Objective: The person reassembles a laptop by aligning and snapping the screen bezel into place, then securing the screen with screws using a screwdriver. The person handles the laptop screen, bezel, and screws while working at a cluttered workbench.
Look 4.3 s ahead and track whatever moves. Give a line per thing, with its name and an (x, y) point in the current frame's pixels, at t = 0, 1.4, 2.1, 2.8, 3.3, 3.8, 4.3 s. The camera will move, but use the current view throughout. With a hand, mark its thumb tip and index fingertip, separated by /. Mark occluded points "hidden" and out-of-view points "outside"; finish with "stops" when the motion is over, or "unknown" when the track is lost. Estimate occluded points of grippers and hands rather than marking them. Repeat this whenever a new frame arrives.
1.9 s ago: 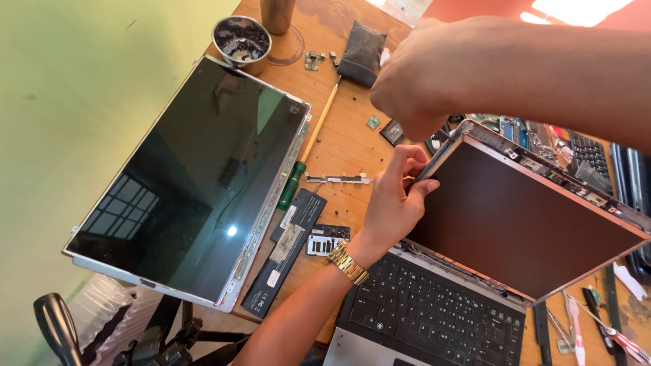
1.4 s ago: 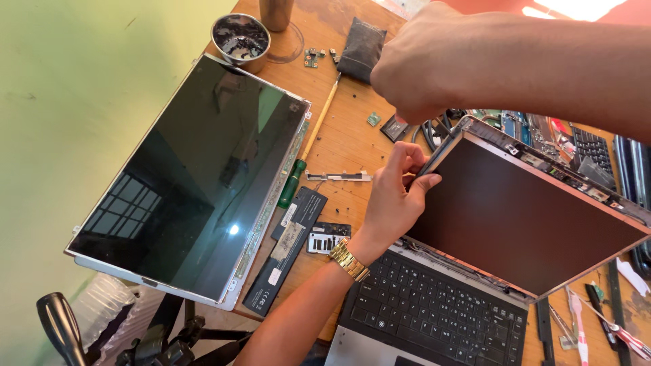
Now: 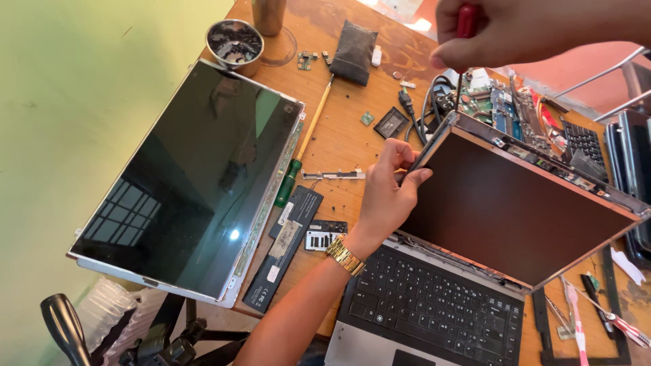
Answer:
small red-handled screwdriver: (464, 46) (485, 152) (397, 294) (406, 299) stops
metal tweezers: (559, 316) (559, 316) (559, 316) (557, 311) (598, 299) (435, 250) (414, 233)
open silver and black laptop: (468, 256) (460, 254) (447, 254) stops
left hand: (427, 168)/(408, 159) (427, 166)/(411, 150) (393, 151)/(395, 155) (393, 151)/(396, 156) (388, 150)/(392, 158) (382, 141)/(387, 153) (382, 137)/(388, 150)
right hand: (441, 61)/(458, 49) (474, 142)/(491, 142) (409, 299)/(420, 292) (560, 320)/(560, 313) (597, 305)/(598, 301) (410, 236)/(420, 229) (395, 217)/(401, 212)

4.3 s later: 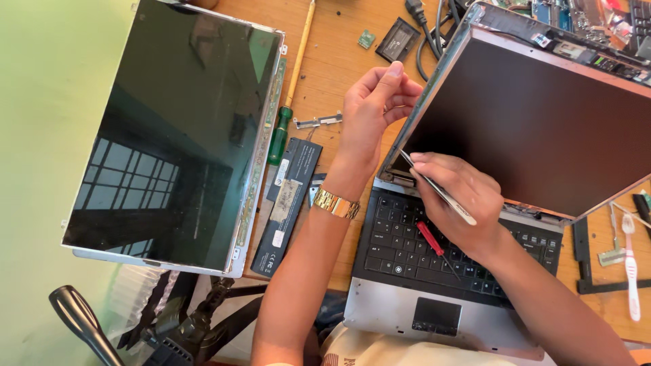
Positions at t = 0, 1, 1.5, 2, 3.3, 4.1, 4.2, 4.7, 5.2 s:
metal tweezers: (439, 189) (429, 191) (453, 208) (519, 282) outside (611, 254) (610, 252) (603, 250) (605, 250)
left hand: (394, 67)/(403, 83) (393, 65)/(403, 82) (384, 76)/(391, 84) (413, 218)/(421, 212) (427, 281)/(426, 277) (465, 287)/(464, 284) (467, 288)/(466, 284) (470, 287)/(468, 283) (472, 287)/(470, 284)
right hand: (416, 169)/(422, 164) (412, 167)/(415, 166) (424, 179)/(432, 176) (461, 243)/(477, 241) (614, 284)/(623, 288) (546, 249)/(555, 241) (543, 244)/(552, 236) stops

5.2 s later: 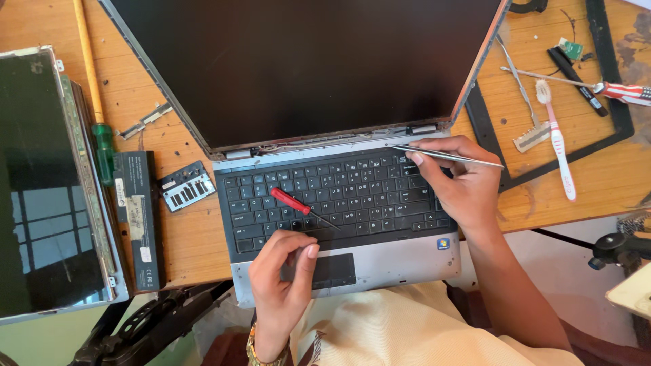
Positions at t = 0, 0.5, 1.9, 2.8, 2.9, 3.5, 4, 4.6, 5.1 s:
small red-handled screwdriver: (302, 207) (302, 207) (302, 207) (302, 207) (302, 207) (302, 207) (349, 194) (391, 267) (390, 273)
metal tweezers: (446, 156) (446, 155) (445, 226) (544, 161) (551, 134) (533, 147) stops
left hand: (313, 246)/(309, 243) (314, 244)/(310, 242) (342, 241)/(351, 223) (352, 234)/(359, 234) (345, 238)/(349, 237) (255, 264)/(267, 271) (287, 255)/(294, 250) (312, 258)/(322, 257) (316, 258)/(323, 254)
right hand: (418, 157)/(422, 146) (420, 157)/(422, 146) (419, 224)/(426, 215) (524, 173)/(535, 169) (536, 159)/(552, 164) (321, 245)/(333, 220) (354, 217)/(359, 208) (355, 266)/(365, 259) (349, 268)/(359, 265)

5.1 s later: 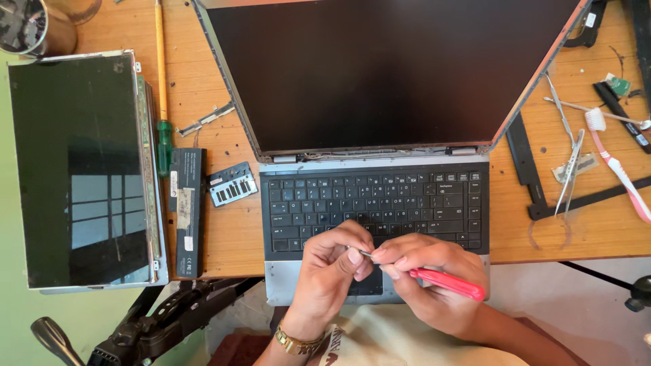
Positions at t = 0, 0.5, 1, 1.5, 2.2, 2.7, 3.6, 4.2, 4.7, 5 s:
small red-handled screwdriver: (426, 276) (423, 274) (426, 239) (421, 228) (427, 217) (416, 212) (420, 214) stops
left hand: (357, 253)/(363, 250) (361, 247)/(365, 244) (360, 244)/(363, 239) (364, 246)/(367, 236) (233, 132)/(221, 114) (241, 120)/(221, 96) (210, 42)/outside (198, 58)/(180, 31) (222, 64)/(177, 23) (224, 77)/(198, 44)
right hand: (389, 265)/(402, 261) (388, 265)/(402, 258) (400, 244)/(401, 236) (402, 236)/(400, 230) (418, 227)/(414, 220) (407, 222)/(404, 215) (411, 222)/(407, 218) stops

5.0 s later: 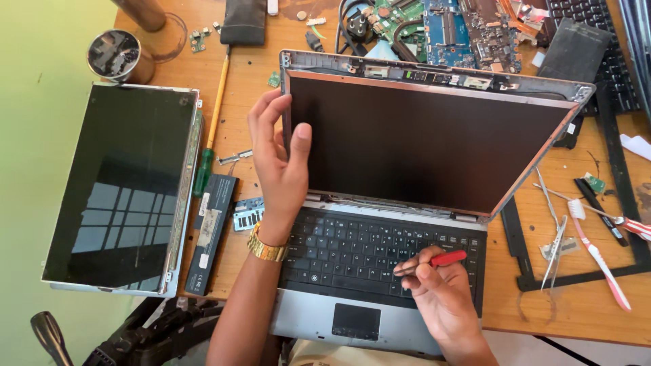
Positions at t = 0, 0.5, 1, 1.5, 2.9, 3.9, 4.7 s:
small red-handled screwdriver: (433, 262) (433, 262) (434, 261) (434, 259) (279, 5) (301, 21) (299, 22)
open silver and black laptop: (392, 200) (391, 200) (391, 197) (389, 196) (365, 193) (351, 175) (352, 177)
left hand: (304, 124)/(290, 98) (297, 121)/(276, 90) (295, 114)/(283, 83) (296, 106)/(290, 85) (297, 97)/(291, 86) (278, 89)/(278, 88) (274, 85)/(274, 85)
right hand: (427, 269)/(423, 266) (426, 268)/(421, 265) (427, 267)/(422, 265) (428, 266)/(424, 262) outside/(290, 10) (317, 33)/(322, 35) (310, 36)/(317, 35)

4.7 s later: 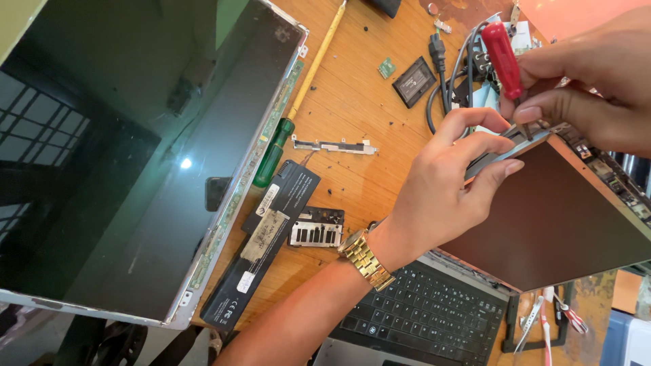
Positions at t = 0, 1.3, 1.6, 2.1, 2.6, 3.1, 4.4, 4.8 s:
small red-handled screwdriver: (511, 81) (491, 92) (489, 91) (497, 92) (508, 95) (492, 84) (496, 93) (519, 85)
right hand: (519, 110)/(514, 108) (509, 119)/(508, 115) (499, 124)/(521, 123) (501, 133)/(524, 123) (507, 137)/(525, 121) (515, 115)/(508, 103) (499, 135)/(511, 119) (504, 138)/(531, 122)

